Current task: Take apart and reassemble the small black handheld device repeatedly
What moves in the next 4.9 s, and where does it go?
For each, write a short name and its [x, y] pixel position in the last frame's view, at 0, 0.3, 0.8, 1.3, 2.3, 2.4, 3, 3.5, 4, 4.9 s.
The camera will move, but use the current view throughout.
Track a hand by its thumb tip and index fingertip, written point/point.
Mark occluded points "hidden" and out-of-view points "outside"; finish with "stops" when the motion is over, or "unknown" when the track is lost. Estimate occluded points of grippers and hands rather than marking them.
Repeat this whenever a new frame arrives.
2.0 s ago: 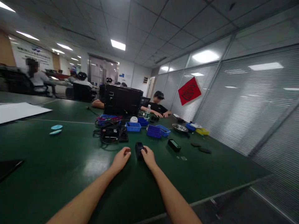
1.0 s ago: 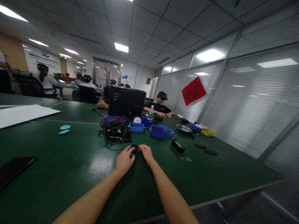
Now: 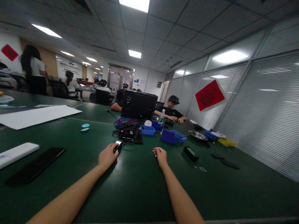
black plastic device casing: [118, 146] [109, 143] [94, 139] [94, 140] [106, 143] [111, 146] [133, 153] [145, 152] [155, 149] [166, 149]
left hand: [117, 150]/[118, 145] [109, 146]/[109, 141] [96, 139]/[86, 137] [97, 139]/[88, 137] [107, 147]/[104, 140] [112, 149]/[109, 142] [134, 161]/[133, 148] [144, 163]/[143, 147] [140, 161]/[141, 150] [139, 161]/[142, 153]
right hand: [156, 149]/[154, 149] [156, 148]/[154, 150] [155, 148]/[153, 150] [155, 149]/[154, 150] [155, 149]/[153, 151] [155, 149]/[153, 151] [153, 150]/[150, 152] [145, 151]/[147, 145] [155, 152]/[158, 146] [166, 154]/[170, 149]

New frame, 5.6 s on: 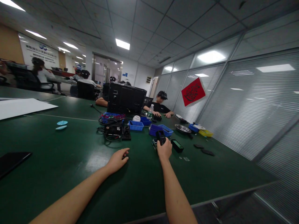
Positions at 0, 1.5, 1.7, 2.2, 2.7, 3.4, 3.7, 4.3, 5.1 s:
black plastic device casing: [161, 138] [134, 148] [133, 149] [137, 152] [133, 153] [132, 153] [133, 153] [132, 156] [133, 156]
green circuit board with display: [155, 144] [155, 144] [155, 144] [156, 144] [152, 144] [146, 145] [143, 147] [138, 150] [142, 145]
left hand: [127, 158]/[129, 149] [127, 158]/[130, 149] [125, 155]/[127, 148] [134, 167]/[140, 155] [134, 163]/[134, 162] [134, 162]/[136, 159] [133, 162]/[136, 157] [132, 165]/[132, 144] [128, 162]/[129, 149]
right hand: [159, 141]/[165, 138] [135, 151]/[136, 143] [131, 152]/[131, 146] [160, 144]/[161, 146] [152, 146]/[154, 144] [147, 148]/[149, 146] [143, 149]/[147, 143] [139, 154]/[139, 148] [143, 148]/[144, 144]

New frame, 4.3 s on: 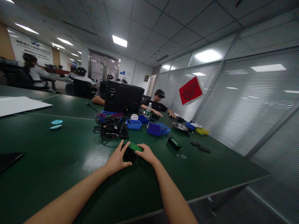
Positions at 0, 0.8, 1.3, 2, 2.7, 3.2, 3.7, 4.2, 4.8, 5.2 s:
black plastic device casing: [129, 154] [130, 155] [130, 155] [131, 155] [131, 152] [140, 146] [136, 147] [128, 148] [124, 150] [121, 150]
green circuit board with display: [135, 148] [139, 143] [132, 147] [132, 149] [131, 150] [140, 144] hidden hidden hidden hidden
left hand: [129, 164]/[129, 143] [126, 160]/[126, 147] [125, 159]/[125, 147] [126, 159]/[126, 144] [123, 155]/[123, 144] [123, 155]/[123, 144] [123, 154]/[123, 143] [122, 154]/[122, 143] [127, 156]/[125, 143] [121, 156]/[121, 144]
right hand: [136, 152]/[136, 146] [141, 147]/[142, 143] [137, 151]/[135, 144] [135, 153]/[134, 146] [132, 155]/[134, 150] [141, 146]/[144, 145] [137, 151]/[140, 145] [125, 157]/[129, 149] [132, 145]/[128, 149] [142, 140]/[138, 145]

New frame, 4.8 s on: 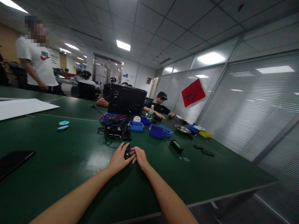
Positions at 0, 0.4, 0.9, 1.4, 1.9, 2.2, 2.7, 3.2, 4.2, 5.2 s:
black plastic device casing: [128, 151] [124, 151] [92, 146] [59, 139] [60, 139] [75, 141] [113, 150] [136, 153] [158, 145] [159, 145]
left hand: [130, 157]/[128, 144] [124, 157]/[124, 146] [93, 151]/[89, 140] [66, 140]/[47, 136] [66, 141]/[57, 143] [78, 144]/[71, 144] [114, 154]/[110, 149] [137, 166]/[134, 150] [126, 159]/[130, 154] [127, 160]/[130, 155]
right hand: [135, 147]/[131, 150] [145, 142]/[140, 147] [144, 142]/[140, 147] [143, 142]/[139, 147] [141, 143]/[138, 148] [141, 143]/[138, 148] [141, 143]/[138, 148] [140, 145]/[139, 144] [158, 148]/[163, 146] [157, 147]/[162, 147]

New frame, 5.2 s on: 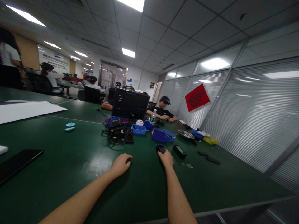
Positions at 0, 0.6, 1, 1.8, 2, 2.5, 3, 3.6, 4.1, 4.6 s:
black plastic device casing: [161, 149] [161, 149] [160, 149] [154, 149] [154, 148] [154, 148] [150, 149] [138, 152] [154, 148] [148, 148]
right hand: [159, 151]/[164, 151] [159, 152]/[164, 152] [158, 153]/[162, 152] [151, 151]/[158, 147] [152, 150]/[158, 147] [153, 151]/[157, 148] [148, 153]/[152, 150] [136, 158]/[143, 150] [154, 151]/[159, 148] [153, 150]/[147, 149]

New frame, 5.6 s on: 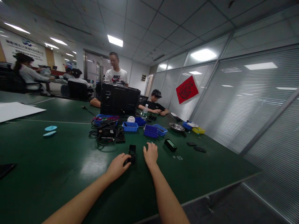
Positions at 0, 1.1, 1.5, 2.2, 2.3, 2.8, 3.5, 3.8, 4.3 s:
green circuit board with display: [150, 144] [148, 146] [137, 150] [143, 141] [139, 143] [132, 151] [132, 153] [131, 154] [130, 155]
left hand: [129, 163]/[132, 159] [129, 175]/[138, 165] [126, 160]/[123, 146] [125, 161]/[123, 148] stops
right hand: [145, 147]/[147, 143] [150, 149]/[152, 145] [141, 154]/[140, 148] [147, 144]/[146, 141] [144, 147]/[142, 142] [138, 155]/[135, 149] [137, 157]/[135, 151] [135, 155]/[134, 150] [132, 159]/[133, 154]

